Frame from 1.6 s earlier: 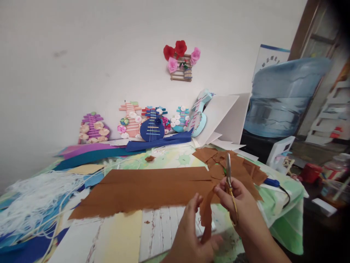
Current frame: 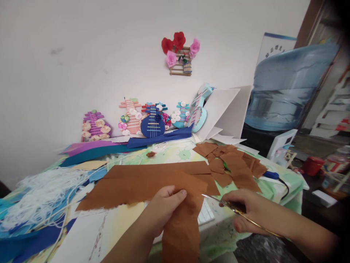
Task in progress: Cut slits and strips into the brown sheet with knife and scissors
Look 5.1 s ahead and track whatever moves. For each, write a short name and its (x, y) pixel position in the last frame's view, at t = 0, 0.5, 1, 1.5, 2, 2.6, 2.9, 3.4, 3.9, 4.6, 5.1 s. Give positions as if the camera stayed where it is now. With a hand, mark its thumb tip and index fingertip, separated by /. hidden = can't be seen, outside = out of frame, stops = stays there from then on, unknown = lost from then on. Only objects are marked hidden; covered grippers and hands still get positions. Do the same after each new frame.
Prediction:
gold-handled scissors: (229, 205) (221, 205) (228, 207) (223, 205) (221, 199) (219, 196) (214, 196) (208, 194) (209, 194) (212, 198) (214, 204)
brown fabric strip: (183, 219) (178, 224) (177, 224) (177, 225) (177, 217) (188, 217) (185, 221) (181, 218) (179, 219) (181, 222) (183, 232)
left hand: (190, 191)/(190, 194) (186, 198)/(186, 201) unknown
right hand: (233, 225)/(228, 213) (222, 229)/(224, 219) (226, 229)/(237, 224) (224, 231)/(223, 214) (216, 218)/(222, 202) (216, 216)/(221, 201) (212, 217)/(220, 204) (204, 217)/(216, 202) (205, 217)/(217, 204) (209, 218)/(216, 208) (213, 226)/(221, 213)

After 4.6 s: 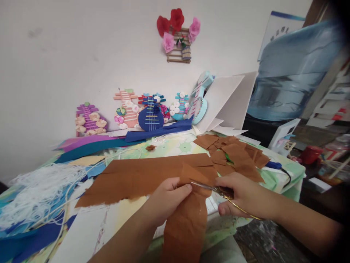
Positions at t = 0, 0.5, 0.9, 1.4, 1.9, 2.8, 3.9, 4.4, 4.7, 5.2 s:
gold-handled scissors: (218, 191) (220, 197) (225, 201) (226, 195) (223, 192) (221, 199) (223, 191) (220, 183) (221, 198) (224, 194)
brown fabric strip: (187, 218) (189, 227) (190, 224) (182, 224) (179, 220) (186, 213) (191, 204) (191, 206) (191, 207) (191, 213)
left hand: (197, 188)/(199, 187) (195, 193)/(197, 197) (193, 192)/(199, 193) (188, 194)/(199, 198) (183, 191)/(194, 197) (184, 175)/(186, 177) (187, 174)/(189, 177) unknown
right hand: (217, 213)/(222, 201) (221, 220)/(228, 206) (227, 226)/(227, 204) (222, 215)/(228, 201) (232, 197)/(222, 208) (215, 209)/(218, 204) (220, 200)/(220, 200) (216, 192)/(220, 199) (216, 208)/(219, 205) (222, 207)/(224, 202)

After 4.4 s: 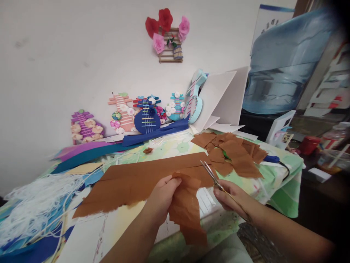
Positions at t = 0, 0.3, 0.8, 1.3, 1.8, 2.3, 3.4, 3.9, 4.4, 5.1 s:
gold-handled scissors: (217, 183) (219, 198) (221, 193) (221, 194) (219, 196) (217, 196) (209, 181) (222, 170) (225, 160) (209, 182)
brown fabric strip: (187, 209) (187, 210) (188, 216) (194, 221) (199, 227) (198, 228) (192, 225) (191, 228) (176, 226) (177, 218)
small brown fabric scrap: hidden hidden hidden hidden hidden hidden hidden (214, 192) (206, 201) (206, 201)
right hand: (212, 192)/(217, 198) (214, 208)/(217, 204) (219, 207)/(222, 201) (220, 209)/(225, 203) (218, 220)/(228, 205) (215, 215)/(227, 205) (197, 192)/(204, 186) (206, 178)/(214, 178) (218, 161)/(213, 164) (199, 194)/(206, 190)

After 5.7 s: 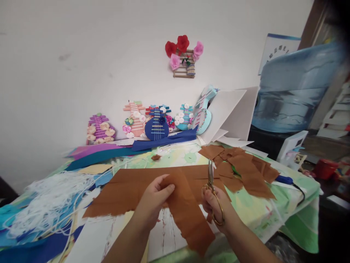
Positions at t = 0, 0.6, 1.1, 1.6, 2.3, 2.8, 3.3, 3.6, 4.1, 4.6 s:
gold-handled scissors: (211, 187) (245, 172) (278, 185) (254, 148) (197, 174) (196, 188) (204, 158) (202, 134) (203, 119) (208, 100)
brown fabric strip: (189, 212) (220, 188) (226, 184) (261, 177) (261, 167) hidden hidden hidden hidden hidden
large brown fabric sheet: (153, 188) (153, 188) (153, 188) (153, 188) (169, 184) (166, 186) (186, 193) (192, 176) (189, 163) (173, 139)
left hand: (177, 184)/(174, 175) (209, 159)/(210, 156) (225, 160)/(226, 161) (194, 167)/(193, 164) (162, 174)/(163, 170) (157, 183)/(159, 185) (153, 179)/(153, 172) (161, 163)/(160, 159) (137, 149)/(135, 146) (104, 112)/(107, 117)
right hand: (204, 189)/(207, 198) (253, 169)/(238, 180) (265, 181)/(260, 186) (245, 157)/(248, 157) (202, 175)/(202, 175) (202, 181)/(201, 185) (209, 158)/(208, 160) (207, 132)/(208, 134) (208, 118)/(209, 119) (211, 99)/(213, 100)

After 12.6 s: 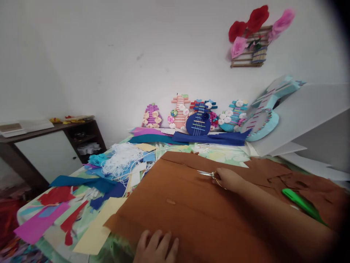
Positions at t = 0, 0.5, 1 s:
right hand: (215, 180)/(219, 180) (211, 188)/(215, 185) (215, 188)/(218, 185)

